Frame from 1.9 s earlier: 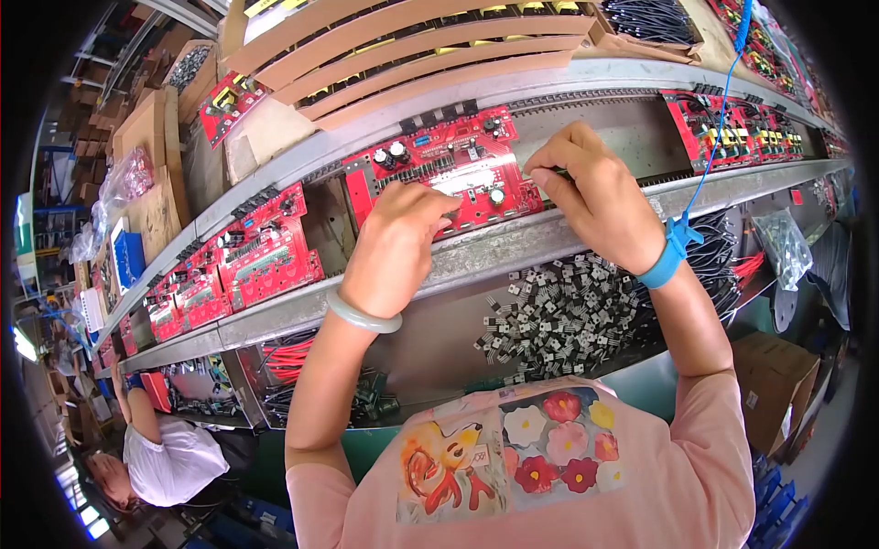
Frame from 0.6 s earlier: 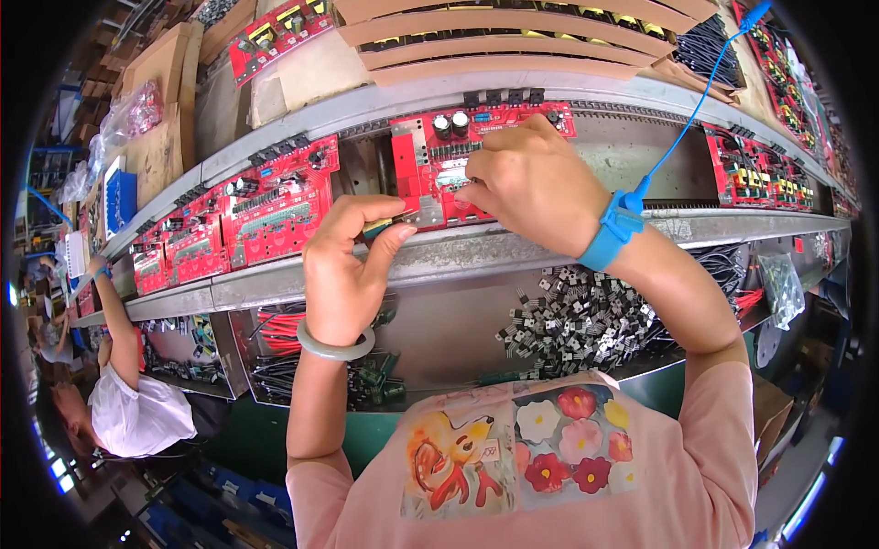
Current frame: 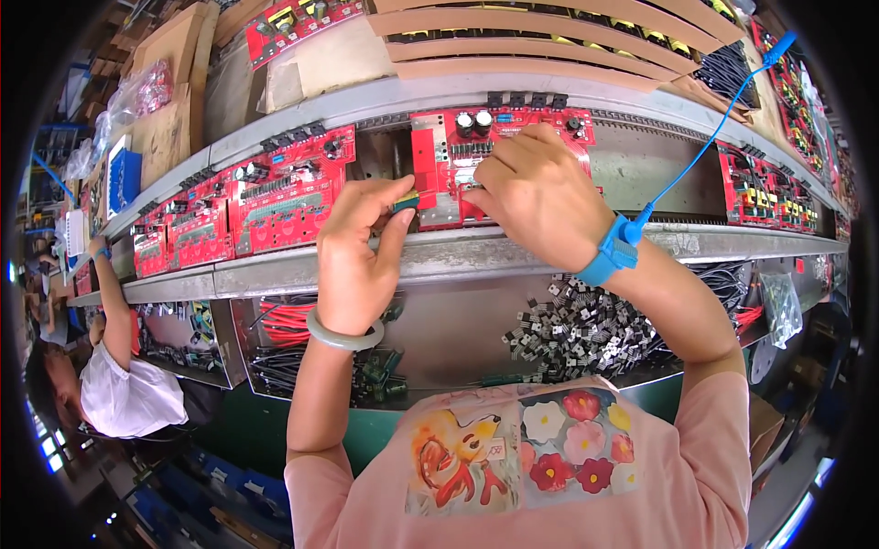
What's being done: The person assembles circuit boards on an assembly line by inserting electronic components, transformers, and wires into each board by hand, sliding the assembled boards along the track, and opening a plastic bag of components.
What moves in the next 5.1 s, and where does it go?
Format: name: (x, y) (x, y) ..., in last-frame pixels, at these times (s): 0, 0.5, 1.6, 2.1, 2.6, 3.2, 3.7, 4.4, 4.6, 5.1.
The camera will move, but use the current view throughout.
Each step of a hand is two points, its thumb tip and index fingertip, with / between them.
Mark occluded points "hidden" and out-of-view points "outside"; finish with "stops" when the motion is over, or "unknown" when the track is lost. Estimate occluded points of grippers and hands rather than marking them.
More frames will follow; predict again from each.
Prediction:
green capacitor: (472, 203) (474, 202) hidden (551, 196) stops
green capacitor: (405, 203) (420, 174) (453, 167) (506, 198) stops
yellow and black transformer: hidden hidden hidden hidden hidden (710, 25) (557, 167) (545, 173) (553, 169) (552, 170)
yellow and black transformer: hidden hidden hidden hidden hidden outside outside (451, 118) (496, 150) (513, 173)
yellow and black transformer: hidden hidden hidden hidden hidden (777, 97) hidden hidden hidden (656, 168)
left hand: (405, 215)/(409, 184) (423, 186)/(419, 161) (421, 193)/(448, 157) (430, 204)/(468, 139) (424, 181)/(441, 132) outside outside (435, 150)/(428, 83) (478, 177)/(488, 126) (480, 191)/(508, 158)
right hand: (475, 199)/(489, 187) (474, 208)/(488, 195) (464, 214)/(480, 198) outside outside (711, 60)/outside (570, 184)/(550, 152) (564, 186)/(545, 161) (567, 181)/(560, 152) (617, 135)/(623, 144)

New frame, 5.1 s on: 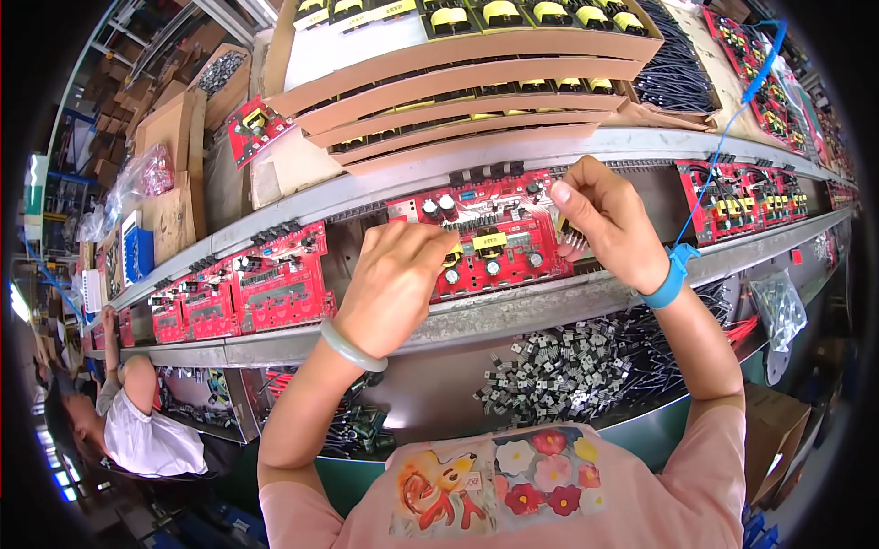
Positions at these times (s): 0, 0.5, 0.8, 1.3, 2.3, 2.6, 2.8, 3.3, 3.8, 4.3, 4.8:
yellow and black transformer: (570, 231) (556, 220) (541, 225) (527, 235) (512, 240) (535, 242) (531, 238) stops
red wire: hidden hidden hidden hidden hidden hidden (324, 367) (262, 345) (330, 303) (419, 269) (445, 270)
black wire: hidden hidden hidden hidden hidden hidden hidden hidden hidden (718, 307) (666, 299)
left hand: (431, 270)/(452, 237) (432, 270)/(451, 238) (437, 271)/(452, 242) (438, 270)/(449, 234) (314, 401)/(311, 389) (325, 389)/(324, 382) (312, 384)/(310, 376) (265, 370)/(281, 359) (338, 313)/(332, 293) (439, 290)/(431, 282) (439, 288)/(437, 279)
right hand: (542, 200)/(559, 201) (542, 238)/(533, 199) (541, 250)/(527, 202) (550, 246)/(528, 214) (567, 234)/(532, 211) (578, 222)/(545, 201) (574, 221)/(541, 197) (647, 251)/(627, 215) (703, 327)/(695, 312) (720, 317)/(719, 309) (647, 307)/(638, 284)

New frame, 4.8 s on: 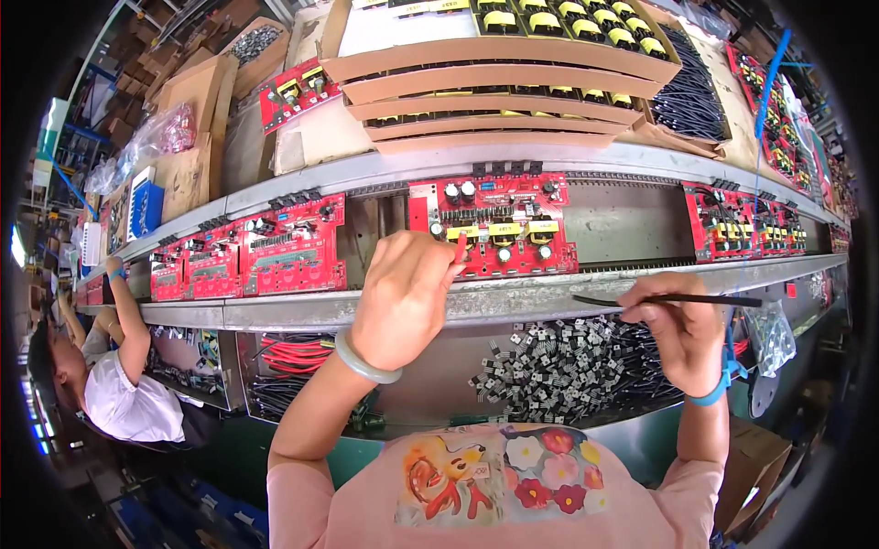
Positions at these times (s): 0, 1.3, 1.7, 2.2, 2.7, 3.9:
red wire: (460, 251) (464, 203) (464, 203) (464, 203) (464, 203) (436, 232)
black wire: (666, 298) (480, 222) (476, 221) (478, 223) (477, 224) hidden
left hand: (453, 267)/(454, 257) (427, 210)/(442, 188) (427, 189)/(435, 184) (428, 188)/(435, 182) unknown
right hand: (648, 305)/(642, 282) (488, 228)/(491, 216) (487, 227)/(486, 215) (488, 228)/(487, 215) (490, 228)/(483, 214) (482, 239)/(479, 225)

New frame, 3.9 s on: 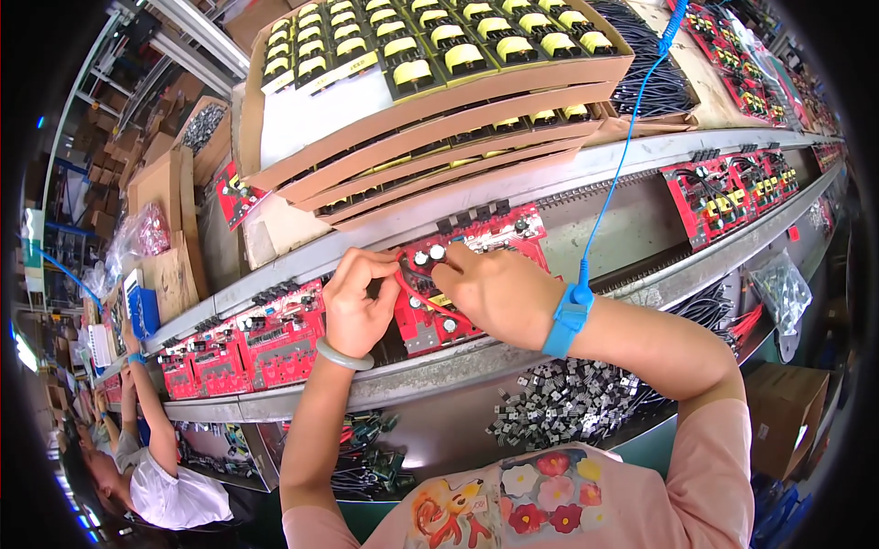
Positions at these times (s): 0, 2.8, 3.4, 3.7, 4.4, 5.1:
red circuit board: (446, 291) (756, 186) (737, 206) stops
red circuit board: (284, 339) (284, 339) (284, 339) (284, 339) (419, 291) (490, 265)
red circuit board: (220, 364) (220, 364) (218, 357) (224, 352) (301, 323) (348, 308)
left hand: (393, 272)/(391, 268) (202, 389)/(196, 384) (189, 364)/(187, 367) (195, 362)/(193, 364) (254, 349)/(248, 353) (293, 340)/(287, 344)
right hand: (464, 296)/(457, 282) (728, 208)/(730, 184) (683, 258)/(686, 248) (588, 401)/(551, 382) (530, 416)/(499, 404) (528, 412)/(511, 407)

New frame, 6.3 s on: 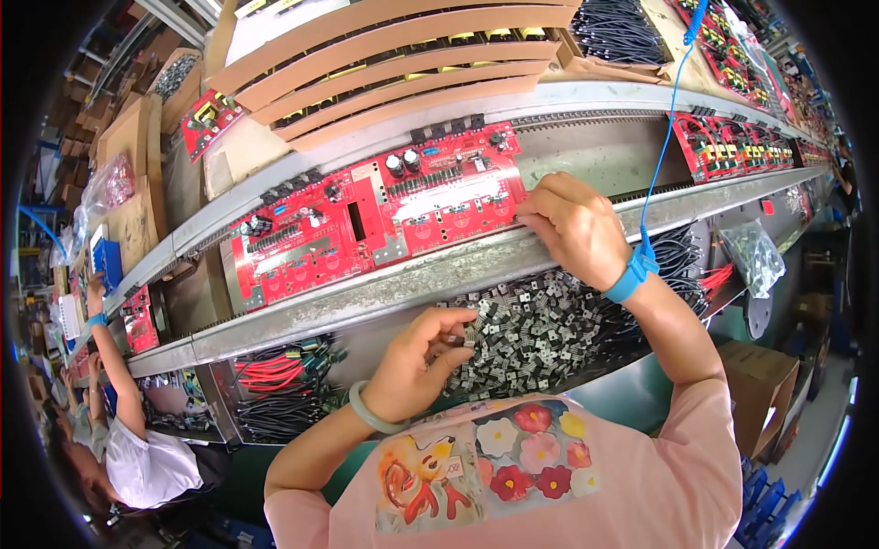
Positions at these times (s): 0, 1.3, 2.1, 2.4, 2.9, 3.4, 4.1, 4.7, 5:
small metal clip: (468, 334) (489, 227) (497, 230) (478, 231) hidden hidden hidden hidden hidden
left hand: (466, 352)/(475, 326) (485, 226)/(482, 220) (490, 230)/(491, 222) (469, 242)/(475, 226) (425, 271)/(422, 253) (428, 247)/(432, 238) (446, 241)/(446, 233) (447, 247)/(449, 237) (441, 345)/(457, 319)
right hand: (534, 216)/(530, 211) (527, 325)/(523, 316) (530, 330)/(509, 315) (530, 268)/(511, 255) (488, 229)/(489, 225) (485, 252)/(477, 245) (489, 360)/(481, 351) (486, 371)/(479, 360) (505, 353)/(495, 343)

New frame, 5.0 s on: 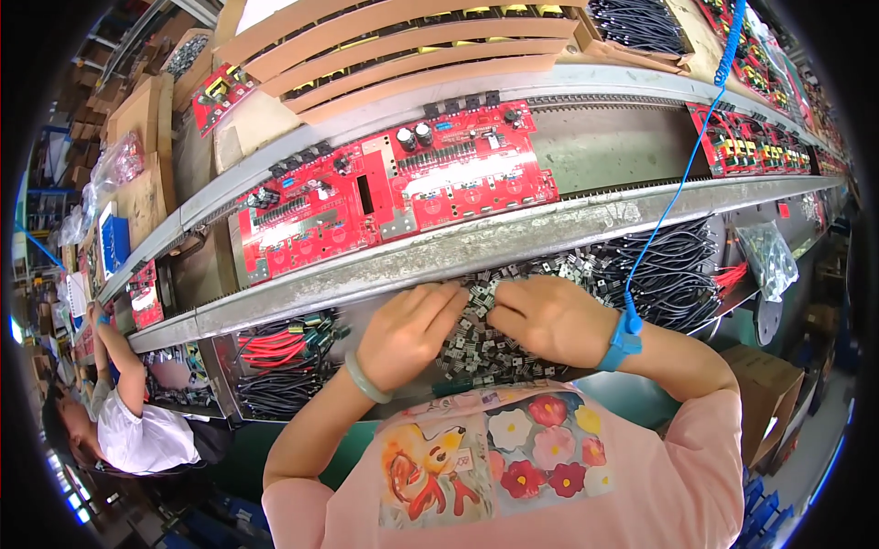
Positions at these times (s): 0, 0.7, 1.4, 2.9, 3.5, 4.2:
small metal clip: hidden (464, 292) (417, 232) hidden hidden hidden
green capacitor: hidden hidden hidden hidden (411, 329) (531, 196)
left hand: (447, 324)/(465, 297) (454, 323)/(470, 302) (406, 244)/(406, 231) (282, 352)/(279, 344) (349, 346)/(340, 315) (348, 348)/(347, 317)
right hand: (513, 336)/(503, 325) (470, 215)/(466, 214) (466, 220)/(462, 222) (376, 399)/(354, 402) (429, 349)/(406, 333) (533, 208)/(522, 188)

